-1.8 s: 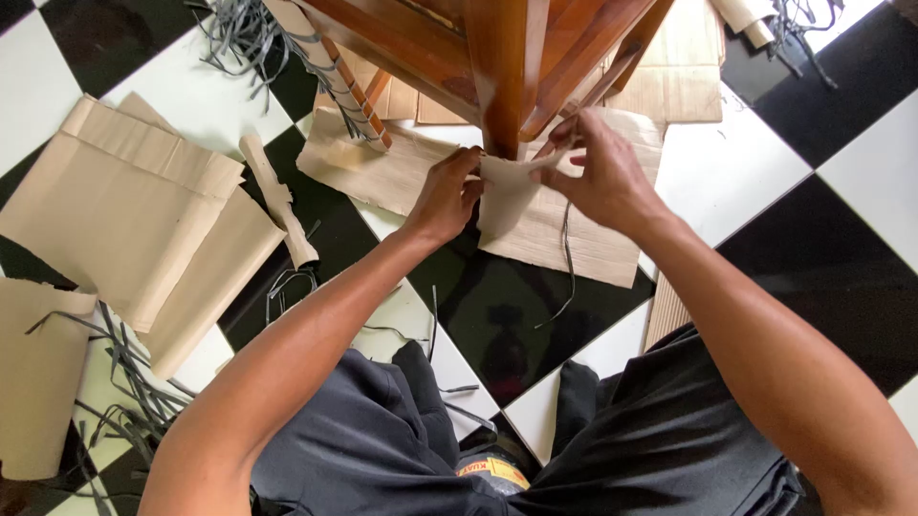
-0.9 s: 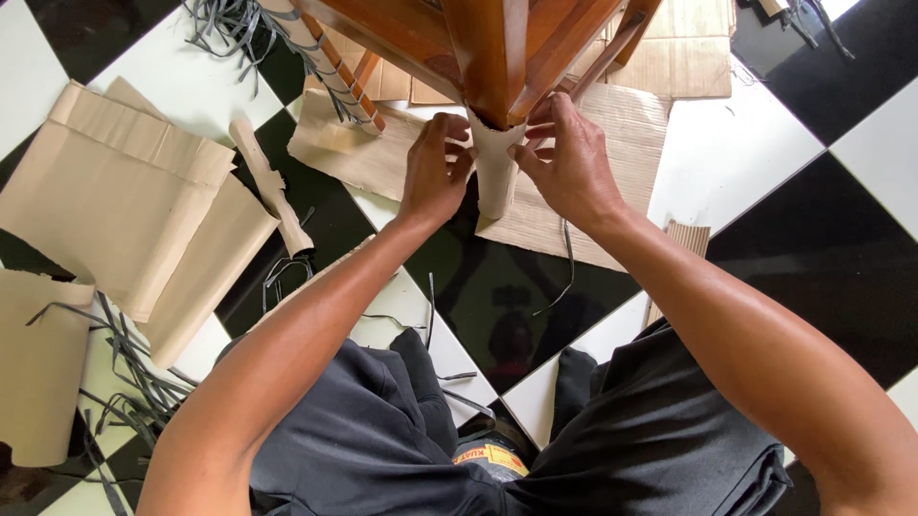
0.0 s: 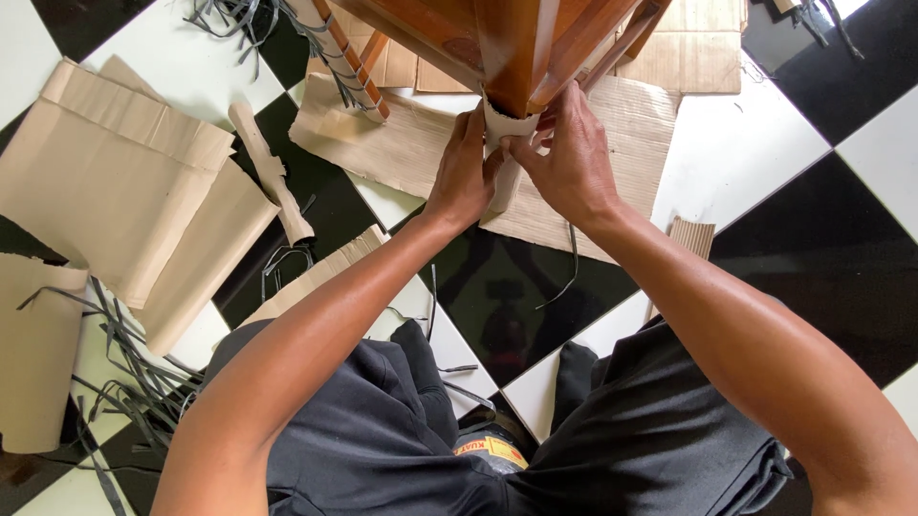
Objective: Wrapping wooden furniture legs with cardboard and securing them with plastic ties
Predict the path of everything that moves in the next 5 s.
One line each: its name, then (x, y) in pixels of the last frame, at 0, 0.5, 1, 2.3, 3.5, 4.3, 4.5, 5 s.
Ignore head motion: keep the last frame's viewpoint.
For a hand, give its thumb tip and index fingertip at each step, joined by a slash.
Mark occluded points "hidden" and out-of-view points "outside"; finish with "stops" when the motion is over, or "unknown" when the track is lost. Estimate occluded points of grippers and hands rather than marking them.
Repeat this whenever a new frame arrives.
cardboard wrapping piece: (505, 146) (500, 129) (497, 126) (491, 89) (486, 95) (483, 123) (486, 134) (484, 158)
dark plastic tie: (575, 258) (575, 258) (575, 258) (575, 207) (547, 180) (489, 125) (471, 127) (490, 142)
left hand: (504, 150)/(493, 100) (530, 147)/(496, 107) (522, 148)/(491, 106) (531, 130)/(495, 100) (520, 143)/(493, 103) (465, 98)/(470, 96) (467, 112)/(467, 112) (487, 143)/(484, 140)
right hand: (510, 146)/(536, 84) (514, 143)/(533, 75) (522, 143)/(529, 76) (575, 223)/(579, 227) (491, 121)/(501, 115) (474, 119)/(503, 132) (487, 127)/(521, 129) (504, 149)/(513, 149)

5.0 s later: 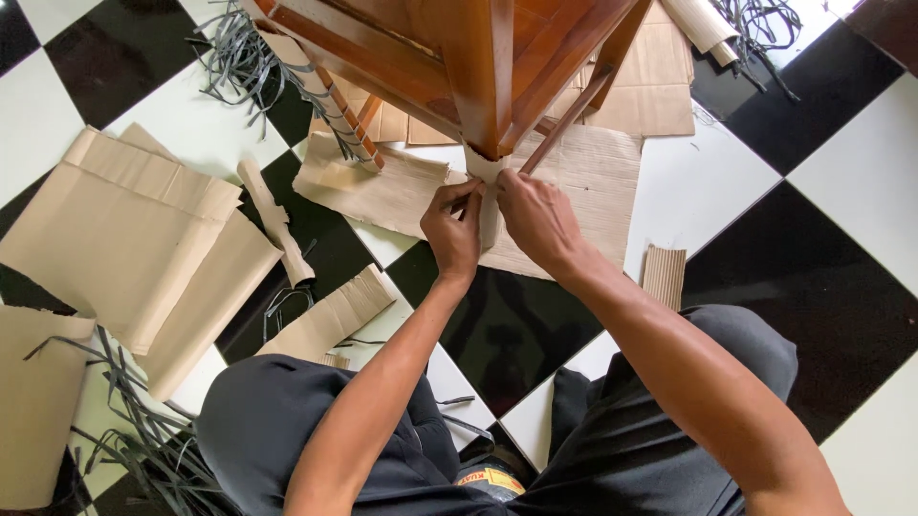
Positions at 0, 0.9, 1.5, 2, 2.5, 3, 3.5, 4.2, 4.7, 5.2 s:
dark plastic tie: (485, 188) (489, 208) (483, 205) (498, 206) (495, 196) (490, 186) (493, 186) (486, 190) (489, 189) (496, 193)
left hand: (483, 189)/(480, 186) (489, 224)/(498, 217) (491, 220)/(493, 215) (489, 207)/(486, 193) (498, 192)/(494, 215) (462, 181)/(459, 190) (439, 182)/(446, 190) (448, 180)/(454, 190) (492, 195)/(482, 199) (494, 195)/(492, 198)
right hand: (497, 194)/(505, 193) (499, 206)/(502, 208) (488, 209)/(479, 196) (498, 205)/(491, 203) (498, 202)/(499, 205) (512, 184)/(513, 191) (525, 175)/(529, 183) (509, 186)/(515, 189) stops

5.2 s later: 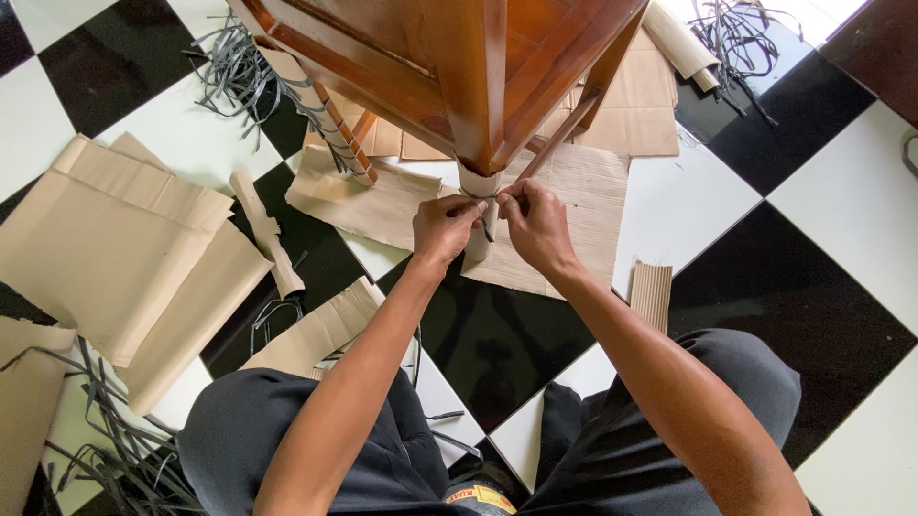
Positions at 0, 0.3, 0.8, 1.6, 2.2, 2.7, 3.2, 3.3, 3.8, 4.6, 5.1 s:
left hand: (484, 207)/(483, 210) (483, 203)/(481, 204) (486, 200)/(480, 201) (490, 213)/(482, 204) (485, 206)/(476, 201) (487, 209)/(480, 206) (484, 208)/(481, 211) (482, 207)/(478, 210) (476, 218)/(475, 205) (467, 205)/(462, 206) (447, 208)/(440, 202)
right hand: (502, 198)/(499, 205) (497, 206)/(492, 211) (484, 218)/(481, 225) (495, 213)/(494, 209) (491, 210)/(495, 208) (488, 201)/(494, 203) (486, 204)/(482, 200) (484, 207)/(481, 200) (482, 198)/(490, 205) (500, 186)/(495, 202) (508, 179)/(524, 171)

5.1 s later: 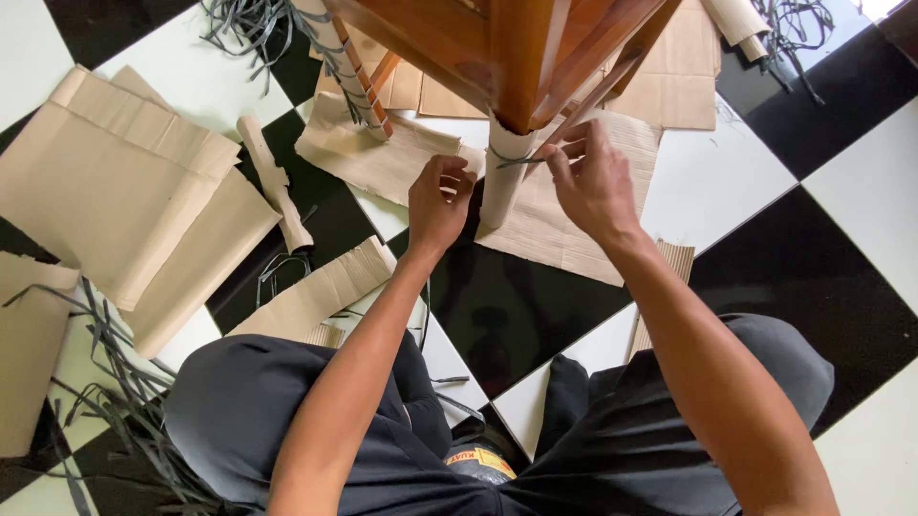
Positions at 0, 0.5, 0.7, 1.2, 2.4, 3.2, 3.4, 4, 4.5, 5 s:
long dark plastic tie: (427, 315) (426, 302) (430, 298) (503, 226) (520, 328) stops
thin dark plastic tie: (351, 312) (351, 312) (351, 312) (351, 312) (351, 312) (382, 276) (389, 266) (590, 167) (427, 124) (474, 146)
left hand: (473, 176)/(466, 169) (440, 321)/(433, 312) (442, 310)/(432, 301) (483, 213)/(490, 197) (142, 220)/(160, 197) (274, 199)/(268, 177) (320, 205)/(325, 186) (449, 213)/(449, 193) (477, 139)/(489, 92) (460, 160)/(463, 168)
right hand: (545, 149)/(562, 141) (549, 207)/(562, 202) (529, 232)/(534, 228) (500, 231)/(499, 228) (436, 341)/(445, 345) (405, 305)/(401, 303) (423, 267)/(425, 270) (585, 161)/(591, 166) (524, 152)/(520, 146) (542, 179)/(544, 184)

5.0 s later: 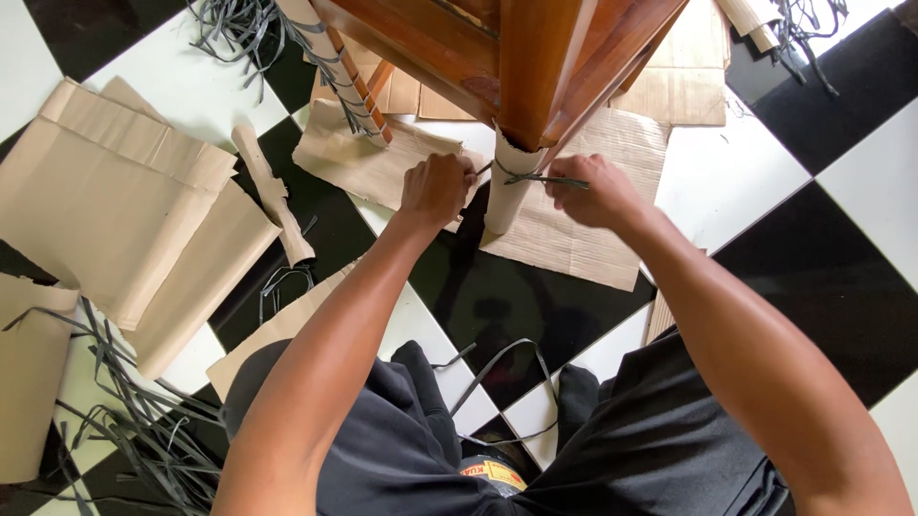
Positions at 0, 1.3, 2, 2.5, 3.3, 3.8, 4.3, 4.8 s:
thin dark plastic tie: (483, 169) (501, 201) (506, 208) (511, 209) (513, 188) stops
left hand: (467, 179)/(470, 187) (493, 238)/(498, 240) (488, 208)/(507, 196) (505, 200)/(499, 208) (478, 188)/(473, 194) (478, 192)/(475, 197) (482, 189)/(476, 192) (505, 196)/(503, 196)
right hand: (553, 197)/(555, 201) (514, 206)/(510, 201) (512, 207)/(507, 206) (517, 213)/(518, 209) (559, 182)/(548, 188) (526, 190)/(527, 191) stops

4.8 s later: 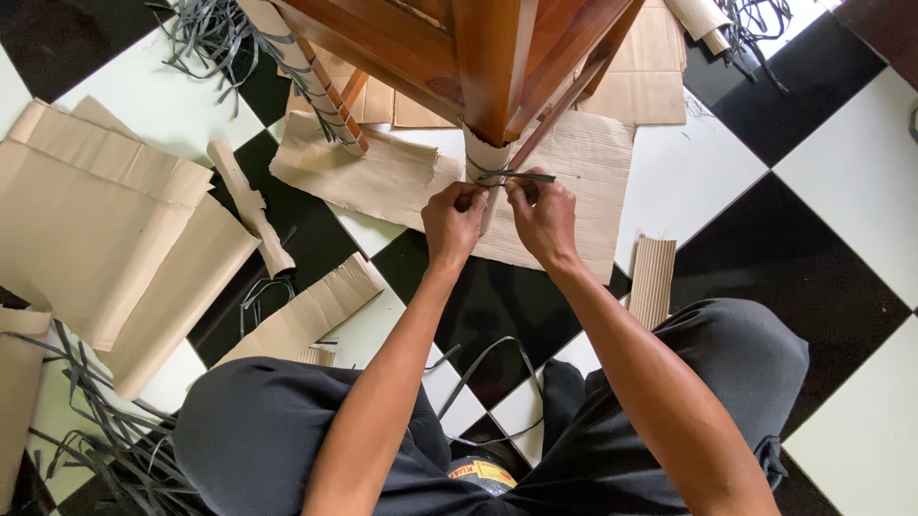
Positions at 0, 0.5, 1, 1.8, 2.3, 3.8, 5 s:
right hand: (508, 188)/(507, 190) (493, 200)/(491, 206) (490, 206)/(490, 208) (478, 207)/(478, 212) (487, 199)/(487, 202) (495, 189)/(503, 189) (511, 184)/(509, 188)

